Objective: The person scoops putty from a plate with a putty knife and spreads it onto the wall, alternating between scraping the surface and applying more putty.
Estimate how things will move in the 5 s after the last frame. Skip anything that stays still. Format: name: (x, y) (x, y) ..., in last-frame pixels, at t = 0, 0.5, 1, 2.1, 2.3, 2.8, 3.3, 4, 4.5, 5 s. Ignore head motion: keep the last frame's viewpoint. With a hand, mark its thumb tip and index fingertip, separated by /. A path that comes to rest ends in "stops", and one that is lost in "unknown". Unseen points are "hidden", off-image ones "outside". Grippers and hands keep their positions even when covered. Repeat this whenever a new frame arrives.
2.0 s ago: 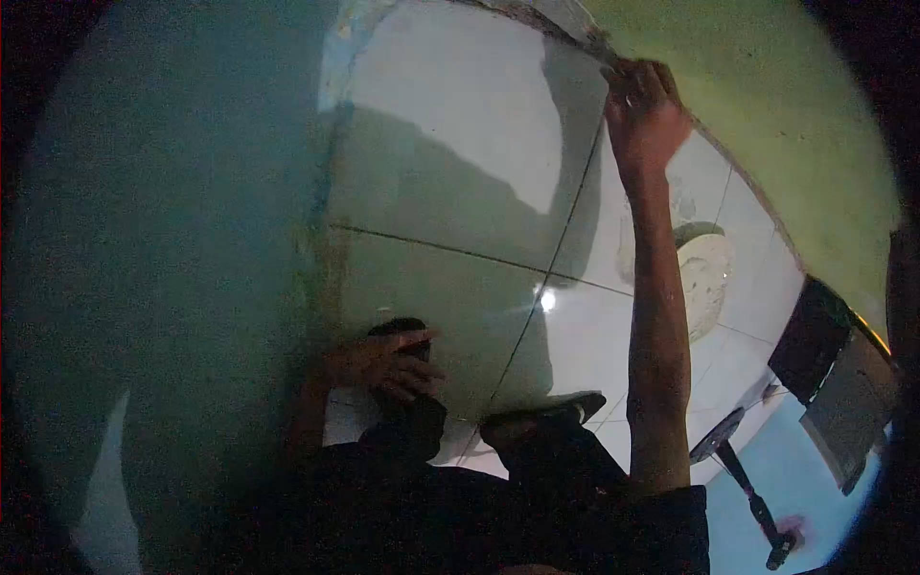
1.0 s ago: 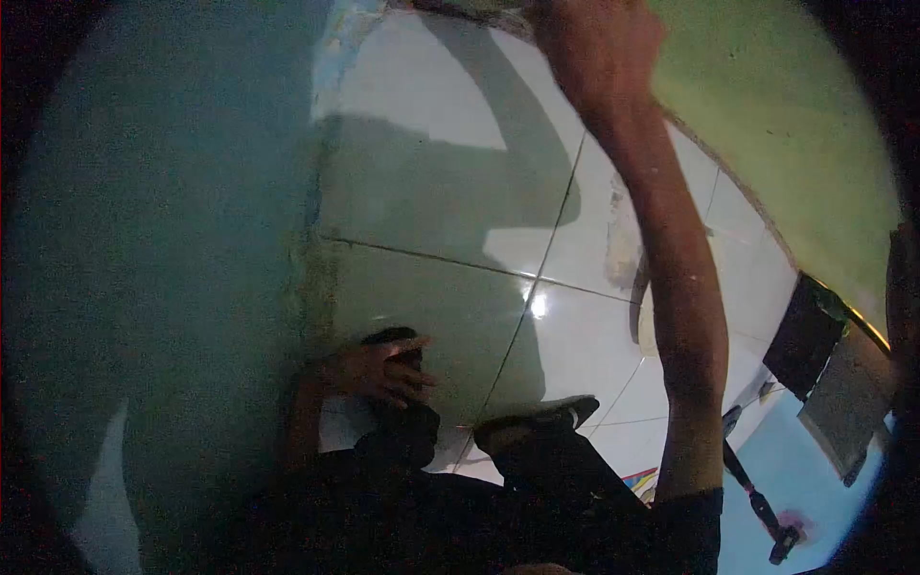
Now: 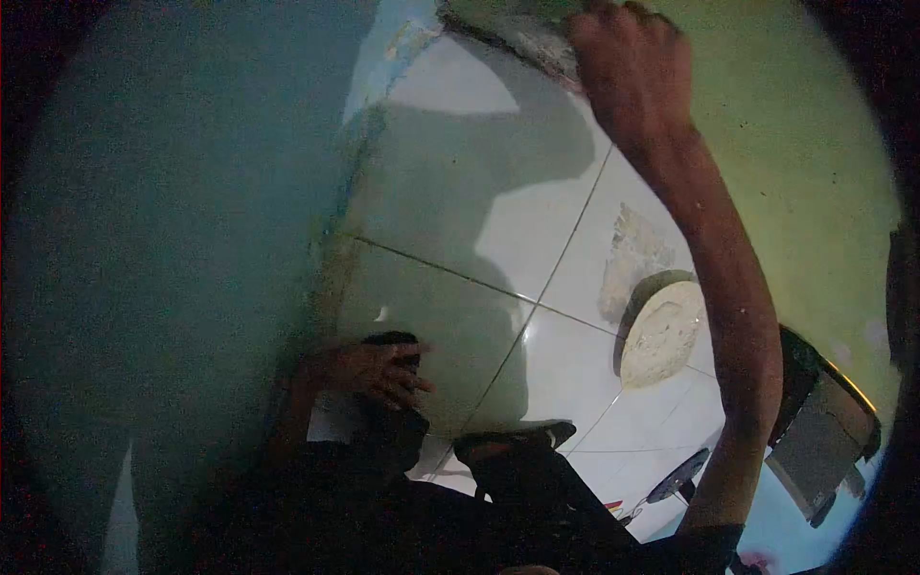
putty knife with green handle: (558, 27) (737, 325) (666, 384) (665, 386) (670, 385) (720, 286) (623, 91) (607, 94) (633, 108) (614, 82)
left hand: (399, 348)/(426, 353) (396, 359)/(414, 353) (375, 395)/(401, 360) (388, 355)/(406, 349) (402, 382)/(412, 350) (385, 362)/(416, 357) (385, 353)/(413, 353) (382, 367)/(414, 354) (379, 371)/(409, 349) (374, 362)/(401, 346)
right hand: (604, 43)/(596, 30) (757, 349)/(765, 337) (668, 408)/(668, 405) (666, 410)/(660, 406) (672, 412)/(667, 406) (732, 336)/(722, 317) (646, 112)/(637, 90) (652, 157)/(628, 110) (699, 163)/(663, 116) (669, 135)/(634, 85)

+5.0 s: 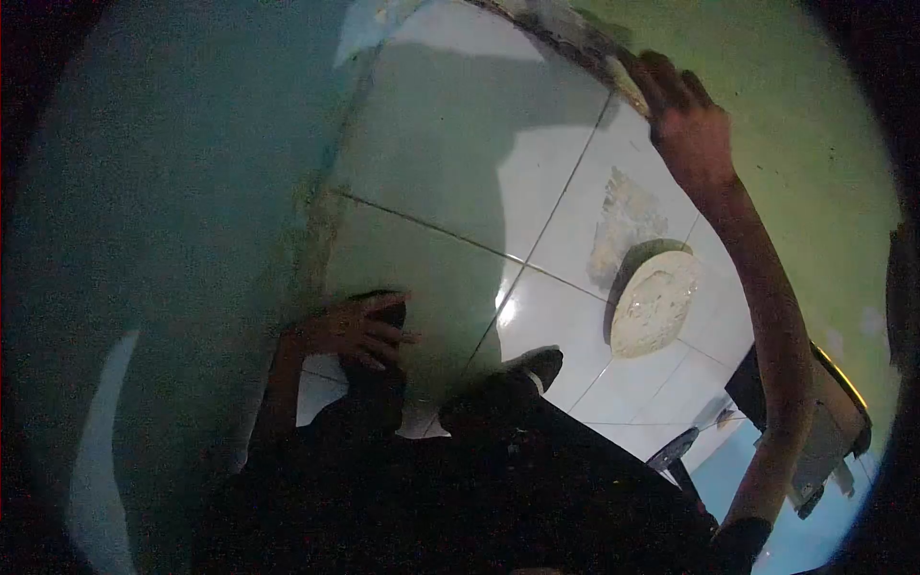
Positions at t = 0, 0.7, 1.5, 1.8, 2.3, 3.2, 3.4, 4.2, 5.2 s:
putty knife with green handle: (607, 52) (575, 26) (544, 26) (640, 157) (696, 303) (674, 350) (676, 341) (696, 311) (663, 73)
left hand: (371, 313)/(398, 299) (378, 310)/(408, 302) (371, 288)/(410, 300) (363, 289)/(403, 300) (378, 296)/(404, 299) (343, 290)/(362, 285) (345, 286)/(374, 286) (372, 296)/(396, 293) (363, 302)/(406, 301)
right hand: (658, 103)/(626, 55) (626, 64)/(611, 20) (612, 71)/(605, 47) (596, 86)/(539, 35) (699, 338)/(710, 318) (677, 383)/(681, 372) (681, 368)/(683, 354) (696, 348)/(699, 329) (715, 106)/(711, 101)

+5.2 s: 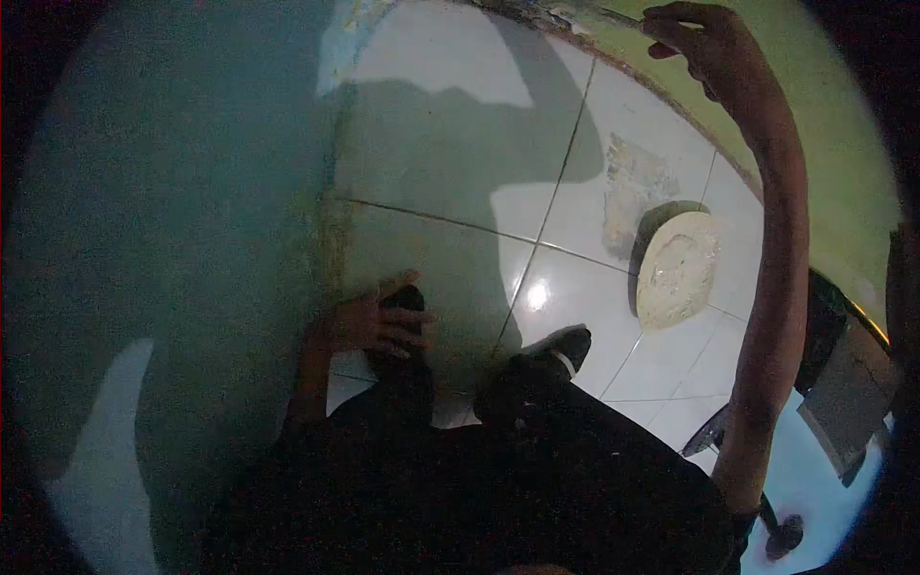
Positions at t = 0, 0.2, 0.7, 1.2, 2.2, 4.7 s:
putty knife with green handle: (611, 17) (598, 43) (624, 64) hidden hidden hidden
left hand: (370, 281)/(417, 281) (347, 263)/(416, 278) (367, 281)/(411, 277) (362, 281)/(405, 279) (368, 286)/(409, 278) (371, 311)/(396, 282)
right hand: (668, 35)/(668, 34) (656, 92)/(629, 51) (687, 94)/(657, 63) (830, 230)/(830, 189) (792, 188)/(788, 154) outside

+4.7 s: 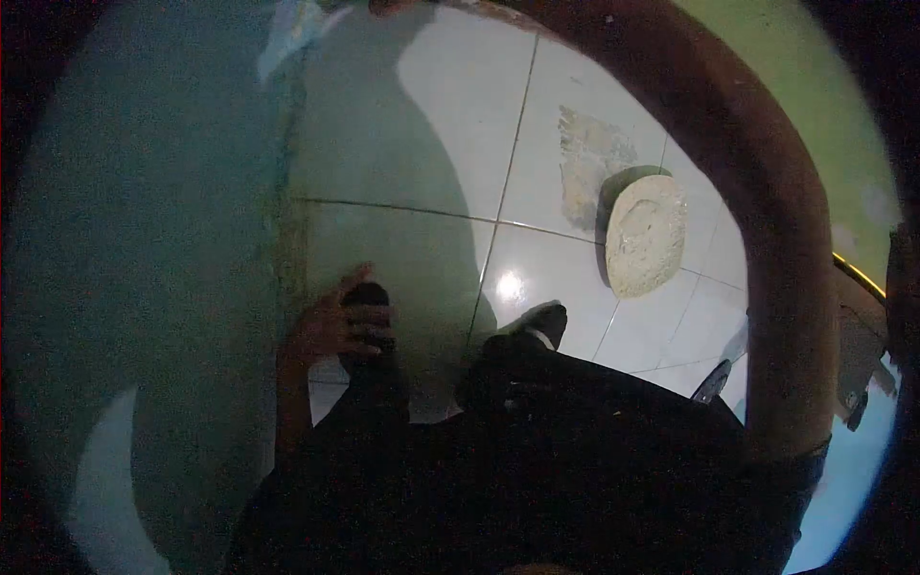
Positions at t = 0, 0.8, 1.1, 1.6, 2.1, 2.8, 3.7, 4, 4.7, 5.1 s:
putty knife with green handle: hidden (693, 232) (663, 293) (670, 286) (655, 274) (658, 284) (646, 183) (528, 8) outside outside
left hand: (338, 305)/(361, 276) (354, 282)/(363, 267) (333, 272)/(362, 272) (328, 274)/(358, 277) (328, 267)/(363, 266) (316, 271)/(357, 270) (330, 267)/(375, 268) (327, 262)/(373, 271) (330, 259)/(377, 267) (318, 262)/(372, 267)
right hand: outside (719, 261)/(726, 240) (676, 326)/(667, 322) (681, 316)/(674, 313) (666, 302)/(658, 299) (666, 311)/(660, 308) (663, 224)/(666, 207) (573, 31)/(559, 9) outside outside

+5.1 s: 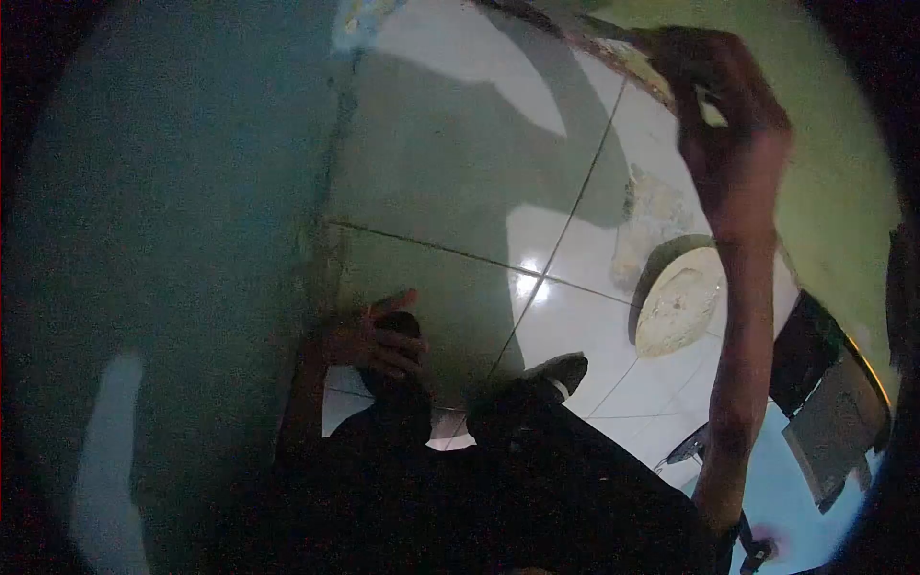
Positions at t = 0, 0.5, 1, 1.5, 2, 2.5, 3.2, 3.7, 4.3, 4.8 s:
putty knife with green handle: (618, 33) (655, 83) (672, 82) (692, 130) (643, 90) (665, 60) (689, 67) (670, 58) (644, 46) (636, 43)
right hand: (677, 68)/(664, 38) (704, 139)/(702, 108) (704, 124)/(711, 102) (711, 180)/(747, 169) (670, 138)/(681, 108) (702, 93)/(700, 73) (732, 105)/(723, 79) (713, 84)/(715, 71) (671, 49)/(675, 15) (665, 52)/(655, 20)

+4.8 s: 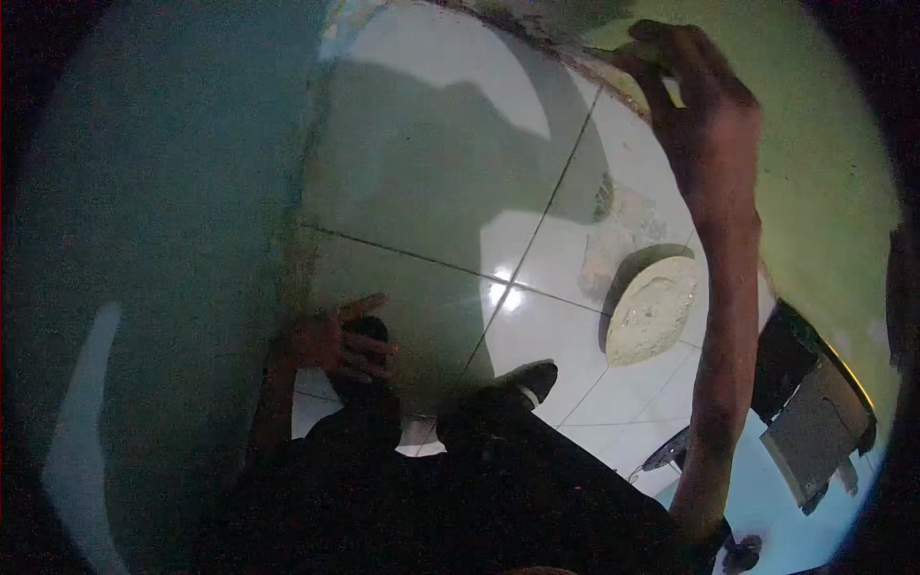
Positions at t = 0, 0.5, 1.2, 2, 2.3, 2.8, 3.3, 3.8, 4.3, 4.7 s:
putty knife with green handle: (607, 53) (593, 42) outside (649, 22) (642, 44) (793, 199) (613, 25) (670, 38) (681, 304) (637, 361)
left hand: (352, 321)/(381, 300) (343, 299)/(382, 305) (344, 307)/(380, 299) (344, 317)/(378, 303) (337, 304)/(381, 306) (336, 302)/(382, 304) (348, 311)/(378, 297) (341, 296)/(382, 310) (359, 306)/(370, 298) (533, 339)/(502, 325)
right hand: (636, 62)/(627, 30) (622, 49)/(612, 10) (607, 2)/outside (681, 32)/(690, 1) (676, 44)/(677, 12) (832, 274)/(839, 263) (630, 42)/(646, 15) (679, 59)/(713, 56) (678, 340)/(664, 320) (632, 385)/(619, 380)

